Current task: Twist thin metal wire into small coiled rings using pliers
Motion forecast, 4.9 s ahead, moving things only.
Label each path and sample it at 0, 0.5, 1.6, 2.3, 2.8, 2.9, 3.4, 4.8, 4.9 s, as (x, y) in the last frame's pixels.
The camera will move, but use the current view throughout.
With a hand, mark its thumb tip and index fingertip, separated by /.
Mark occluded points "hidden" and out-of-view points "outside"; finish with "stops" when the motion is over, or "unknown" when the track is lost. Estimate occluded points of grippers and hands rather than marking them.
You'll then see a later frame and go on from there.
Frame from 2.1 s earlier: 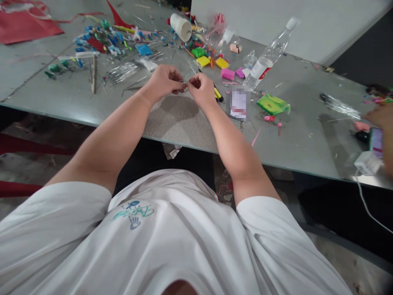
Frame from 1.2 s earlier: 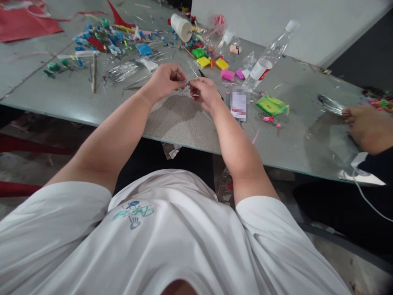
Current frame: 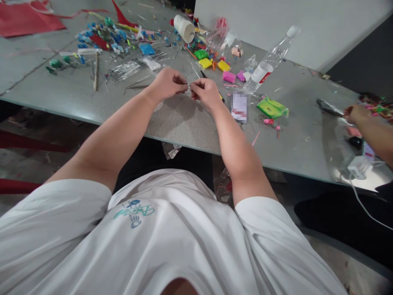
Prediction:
right hand: (183, 78)/(191, 88) (186, 82)/(191, 89) (186, 82)/(189, 88) (189, 87)/(193, 91) (190, 88)/(192, 92) (190, 88)/(192, 93) (188, 86)/(193, 93) stops

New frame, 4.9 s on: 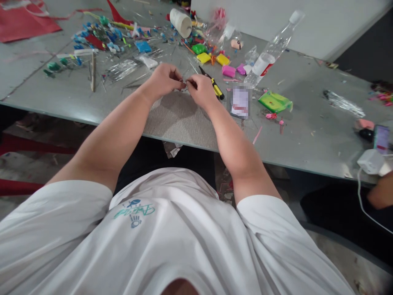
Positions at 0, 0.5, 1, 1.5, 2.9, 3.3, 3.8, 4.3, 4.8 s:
thin silver wire piece: (185, 84) (181, 77) (181, 80) (180, 80) (181, 79) (181, 80) (181, 81) (181, 81) (181, 74)
left hand: (191, 88)/(180, 82) (193, 77)/(181, 67) (190, 71)/(175, 69) (181, 71)/(174, 70) (181, 75)/(177, 72) (183, 73)/(178, 75) (184, 79)/(179, 74) (185, 77)/(180, 74) (186, 78)/(178, 70)
right hand: (184, 83)/(188, 88) (177, 92)/(185, 90) (176, 90)/(181, 86) (177, 89)/(179, 85) (174, 90)/(179, 86) (176, 89)/(179, 86) (176, 90)/(180, 88) (177, 90)/(183, 90) (172, 78)/(184, 88)

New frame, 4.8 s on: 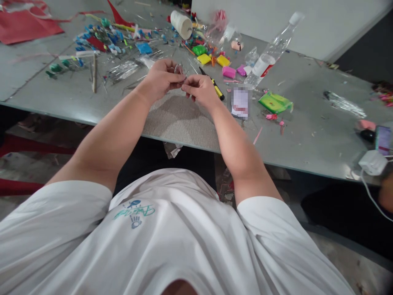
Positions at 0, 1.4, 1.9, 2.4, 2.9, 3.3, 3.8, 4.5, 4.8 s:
thin silver wire piece: (181, 75) (185, 77) (186, 78) (185, 82) (186, 82) (186, 83) (187, 81) (186, 84) (186, 85)
left hand: (186, 79)/(178, 71) (190, 81)/(179, 76) (186, 83)/(182, 81) unknown
right hand: (172, 79)/(185, 89) (182, 76)/(189, 78) (183, 82)/(188, 80) (182, 88)/(184, 83) (186, 85)/(186, 86) (184, 84)/(186, 88) (186, 79)/(187, 86) (185, 85)/(189, 90) (185, 87)/(190, 90)

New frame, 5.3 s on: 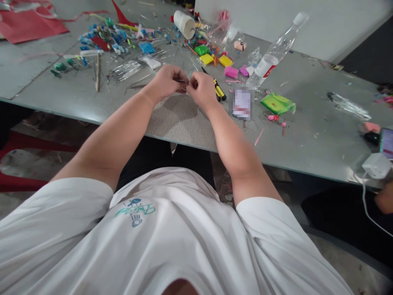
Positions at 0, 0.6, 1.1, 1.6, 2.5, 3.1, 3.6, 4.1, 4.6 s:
left hand: (188, 88)/(185, 83) (188, 87)/(185, 80) (189, 84)/(184, 78) (189, 78)/(183, 72) (186, 80)/(182, 73) (190, 81)/(183, 74) (191, 83)/(183, 74) (190, 85)/(183, 77) (187, 86)/(185, 80)
right hand: (188, 87)/(191, 87) (188, 84)/(193, 85) (189, 80)/(194, 85) (182, 81)/(189, 81) (176, 79)/(189, 81) (188, 77)/(191, 80) (187, 75)/(193, 83) (185, 79)/(192, 86) (187, 81)/(194, 87)

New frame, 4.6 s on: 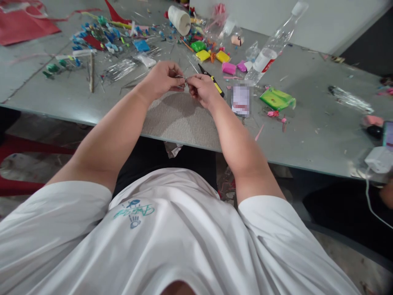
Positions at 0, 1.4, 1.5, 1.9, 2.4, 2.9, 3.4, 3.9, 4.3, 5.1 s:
left hand: (184, 84)/(181, 78) (184, 84)/(182, 77) (184, 84)/(182, 78) (187, 82)/(182, 78) (185, 84)/(182, 81) (188, 84)/(182, 80) (184, 84)/(182, 84) (183, 87)/(184, 88) stops

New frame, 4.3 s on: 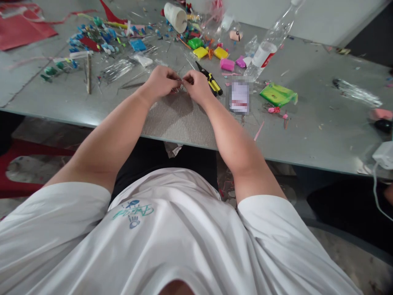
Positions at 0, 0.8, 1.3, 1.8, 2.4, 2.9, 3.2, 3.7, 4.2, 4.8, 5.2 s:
left hand: (181, 86)/(180, 85) (180, 85)/(180, 87) (179, 84)/(182, 84) (177, 87)/(182, 86) (179, 87)/(182, 86) (180, 82)/(177, 83) (180, 81)/(177, 82) (179, 85)/(182, 84) (184, 85)/(182, 86) (186, 82)/(178, 86) (189, 78)/(178, 83)
right hand: (179, 80)/(183, 83) (182, 77)/(184, 82) (180, 83)/(182, 80) (175, 86)/(183, 84) (179, 89)/(183, 87) (200, 73)/(205, 77) (196, 67)/(200, 75) (179, 82)/(184, 86) (178, 86)/(183, 87) (177, 80)/(184, 81) (176, 78)/(184, 81)

